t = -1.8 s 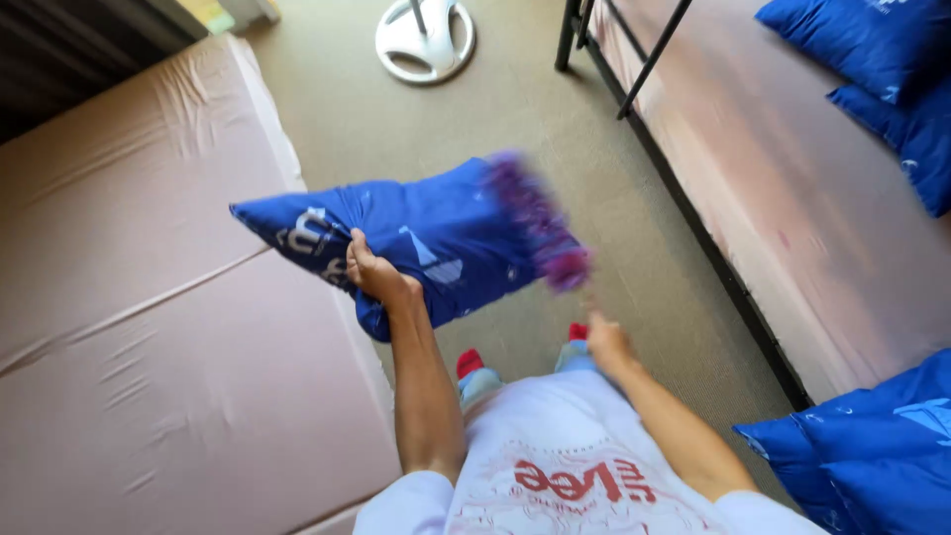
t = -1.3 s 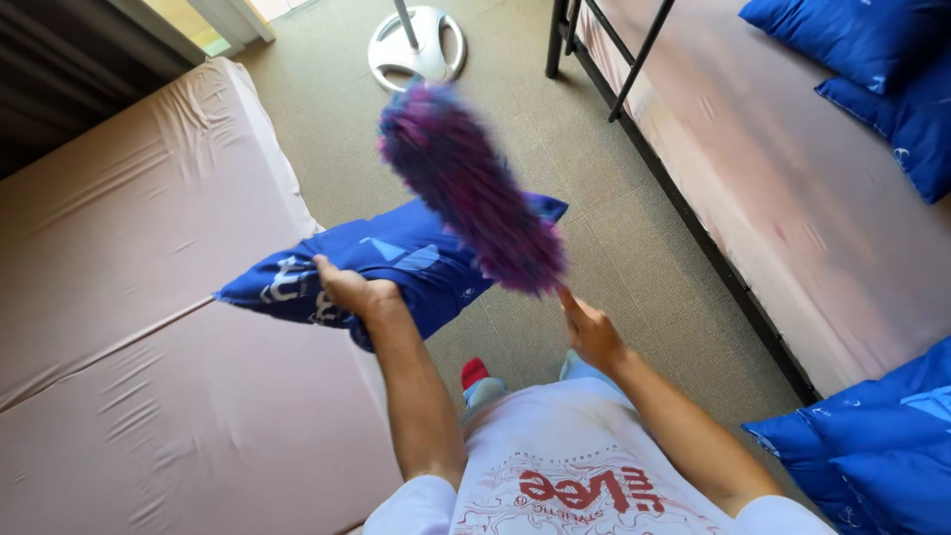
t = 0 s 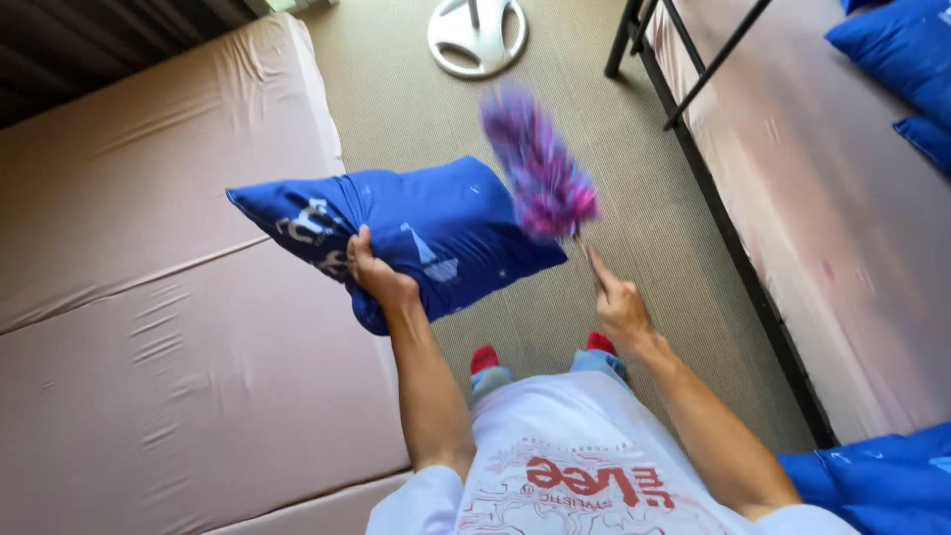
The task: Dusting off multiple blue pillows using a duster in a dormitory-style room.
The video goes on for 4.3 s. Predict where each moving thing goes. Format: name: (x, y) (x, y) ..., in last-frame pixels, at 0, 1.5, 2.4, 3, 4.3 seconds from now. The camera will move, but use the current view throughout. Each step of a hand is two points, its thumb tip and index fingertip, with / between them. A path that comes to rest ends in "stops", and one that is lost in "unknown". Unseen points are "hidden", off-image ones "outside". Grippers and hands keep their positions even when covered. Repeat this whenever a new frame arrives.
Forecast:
blue pillow with white nautical print: (413, 238) (434, 246) (492, 200) (415, 226) (395, 237)
purple and pink fluffy duster: (539, 166) (654, 131) (319, 59) (520, 185) (513, 105)
left hand: (361, 240)/(366, 241) (330, 312)/(333, 298) (398, 207)/(365, 185) (319, 245)/(343, 224) (316, 270)/(325, 234)
right hand: (598, 300)/(591, 264) (602, 231)/(623, 217) (448, 182)/(462, 177) (588, 290)/(582, 264) (563, 285)/(564, 253)

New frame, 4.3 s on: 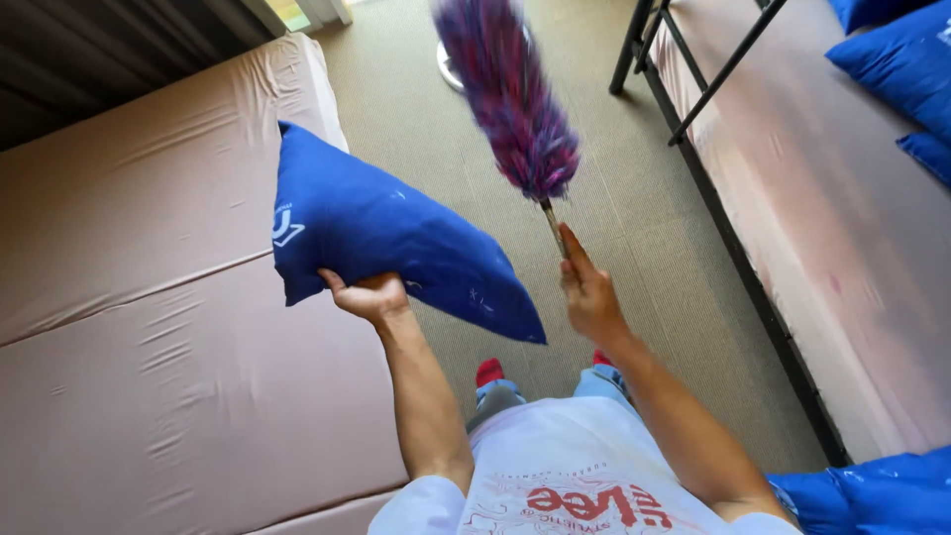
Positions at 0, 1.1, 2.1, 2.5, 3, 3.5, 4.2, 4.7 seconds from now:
blue pillow with white nautical print: (394, 238) (431, 255) (401, 265) (400, 253) (390, 238) (441, 217) (436, 226) (393, 266)
purple and pink fluffy duster: (513, 104) (494, 65) (514, 181) (446, 207) (427, 166) (517, 58) (331, 76) (470, 220)
left hand: (315, 272)/(324, 236) (364, 235)/(362, 220) (315, 266)/(322, 246) (324, 242)/(332, 225) (312, 254)/(324, 223) (358, 288)/(371, 254) (358, 285)/(305, 291) (335, 283)/(335, 277)
right hand: (564, 285)/(564, 253) (544, 248)/(550, 204) (558, 269)/(554, 243) (520, 316)/(516, 286) (525, 306)/(526, 273) (522, 201)/(543, 176) (402, 216)/(401, 173) (547, 297)/(527, 270)

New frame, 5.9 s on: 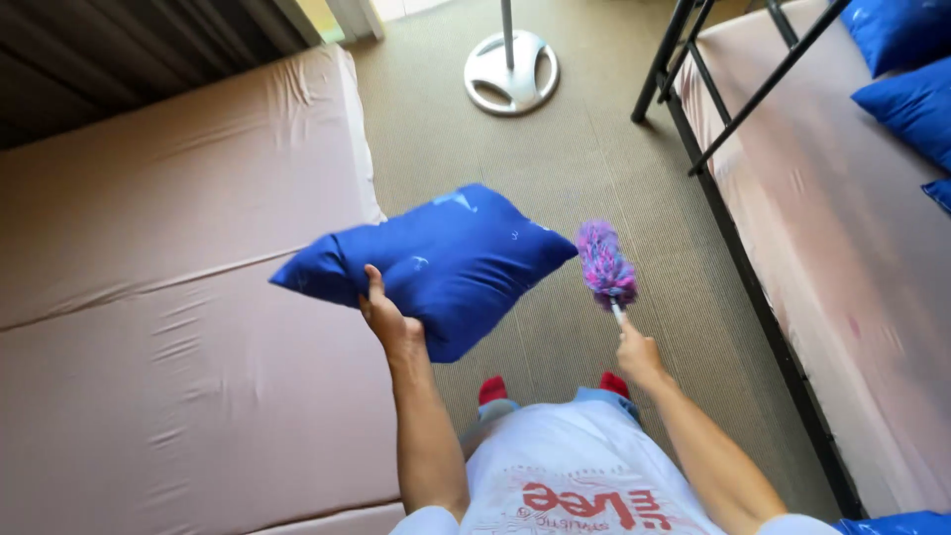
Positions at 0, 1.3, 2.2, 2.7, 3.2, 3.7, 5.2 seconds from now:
blue pillow with white nautical print: (443, 265) (509, 235) (520, 287) (562, 265) (477, 255) (511, 202) (537, 240)
purple and pink fluffy duster: (605, 267) (607, 79) (540, 84) (374, 112) (551, 109) (635, 187) hidden
left hand: (365, 255)/(368, 246) (449, 230)/(447, 229) (470, 265)/(462, 250) (444, 217)/(448, 217) (421, 226)/(438, 230) (468, 158)/(469, 169) (505, 161)/(502, 183)
right hand: (616, 332)/(612, 299) (631, 279)/(635, 235) (571, 236)/(568, 239) (552, 298)/(569, 248) (614, 288)/(618, 250) (627, 292)/(647, 261) (597, 157)/(619, 125)

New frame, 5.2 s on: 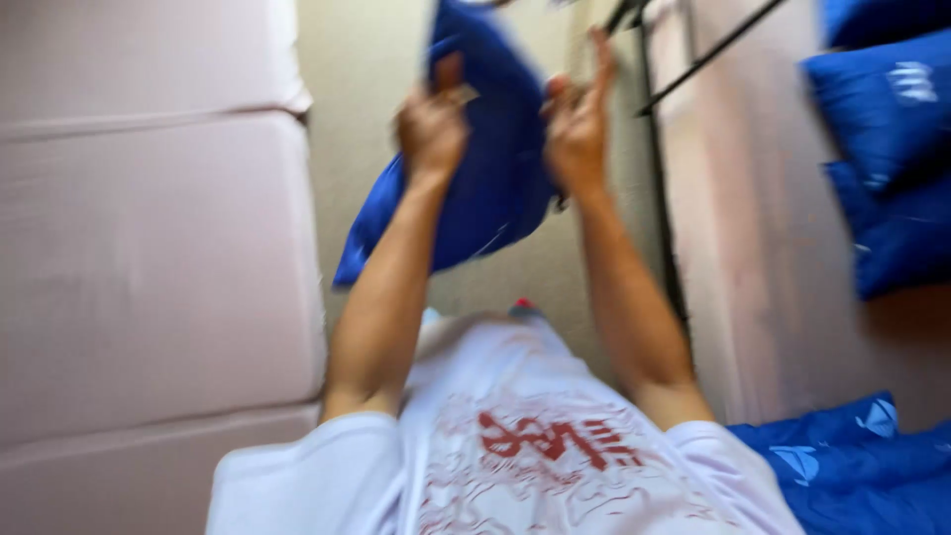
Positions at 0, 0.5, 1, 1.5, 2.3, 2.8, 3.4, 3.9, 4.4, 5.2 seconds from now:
blue pillow with white nautical print: (475, 171) (462, 134) (414, 139) (428, 173) (482, 188) (548, 192) (404, 122) (447, 149) (421, 128) (411, 85)
purple and pink fluffy duster: hidden (564, 132) (549, 176) (629, 102) outside outside (658, 45) (635, 5) (628, 18) (550, 177)
left hand: (450, 66)/(446, 95) (374, 96)/(409, 96) (334, 83)/(348, 81) (303, 96)/(327, 82) (467, 126)/(449, 110) (417, 148)/(418, 139) (371, 121)/(356, 98) (397, 114)/(380, 100) (392, 87)/(372, 76) (347, 50)/(326, 30)
right hand: (556, 79)/(589, 42) (575, 232)/(579, 202) (556, 263)/(563, 235) (599, 230)/(612, 198) (548, 165)/(561, 152) (515, 160)/(541, 89) (565, 243)/(590, 206) (576, 230)/(603, 188) (595, 233)/(616, 201) (563, 293)/(565, 268)

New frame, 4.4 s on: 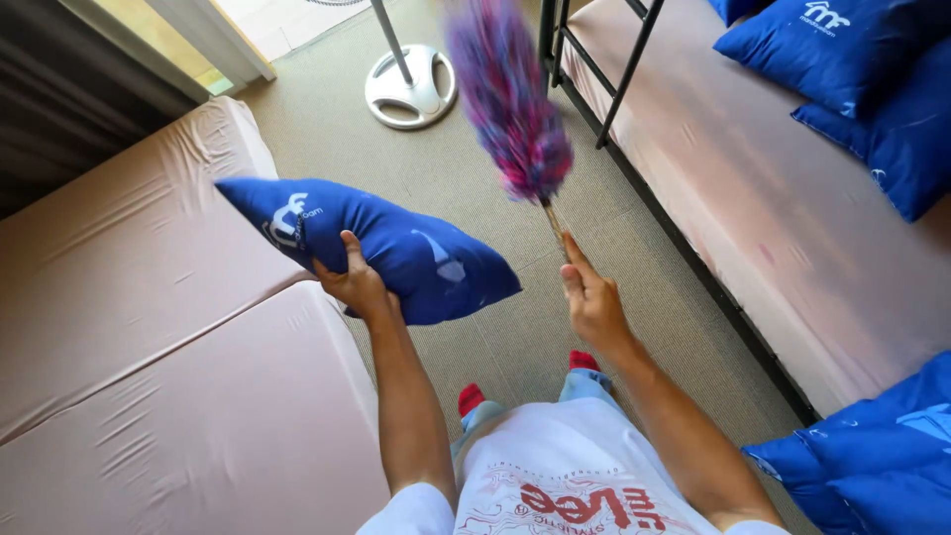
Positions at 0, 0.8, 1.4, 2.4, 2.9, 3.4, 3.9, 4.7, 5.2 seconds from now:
blue pillow with white nautical print: (383, 253) (361, 226) (448, 217) (386, 268) (386, 246) (469, 250) (305, 256) (386, 253) (493, 213)
purple and pink fluffy duster: (510, 104) (523, 235) (486, 88) (387, 106) (410, 137) (206, 166) (410, 120) (451, 46) (298, 91)
left hand: (348, 234)/(331, 231) (302, 226)/(285, 216) (412, 228)/(346, 203) (328, 233)/(317, 233) (298, 236)/(270, 237) (379, 260)/(392, 261) (273, 290)/(275, 269) (381, 347)/(370, 327) (352, 267)/(326, 284)
right hand: (565, 276)/(572, 241) (579, 332)/(572, 308) (492, 256)/(499, 258) (508, 280)/(499, 241) (457, 290)/(461, 250) (418, 280)/(395, 242) (529, 295)/(515, 259) (463, 200)/(461, 197) (435, 228)/(423, 219)

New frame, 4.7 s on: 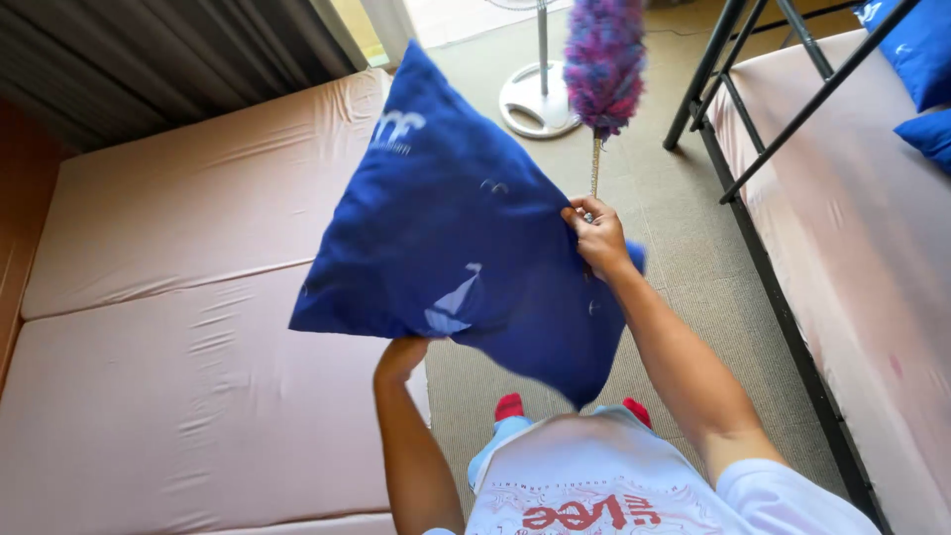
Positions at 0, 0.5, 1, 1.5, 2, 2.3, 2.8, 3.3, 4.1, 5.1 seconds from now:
blue pillow with white nautical print: (468, 238) (589, 233) (487, 286) (474, 294) (544, 273) (551, 219) (463, 211) (703, 238) (844, 373) outside
purple and pink fluffy duster: (603, 62) (456, 65) (573, 192) (660, 191) (618, 55) (277, 159) (588, 191) (755, 328) outside outside
left hand: (433, 324)/(427, 301) (437, 241)/(406, 249) (414, 244)/(406, 247) (375, 285)/(350, 282) (428, 302)/(381, 281) (436, 238)/(454, 240) (392, 228)/(419, 201) (565, 201)/(617, 194) (781, 293)/(784, 276) outside
right hand: (561, 211)/(559, 208) (532, 230)/(524, 217) (627, 301)/(617, 267) (653, 280)/(662, 254) (567, 222)/(565, 202) (479, 281)/(447, 250) (615, 346)/(624, 314) (695, 402)/(725, 397) (860, 522)/(843, 503) outside

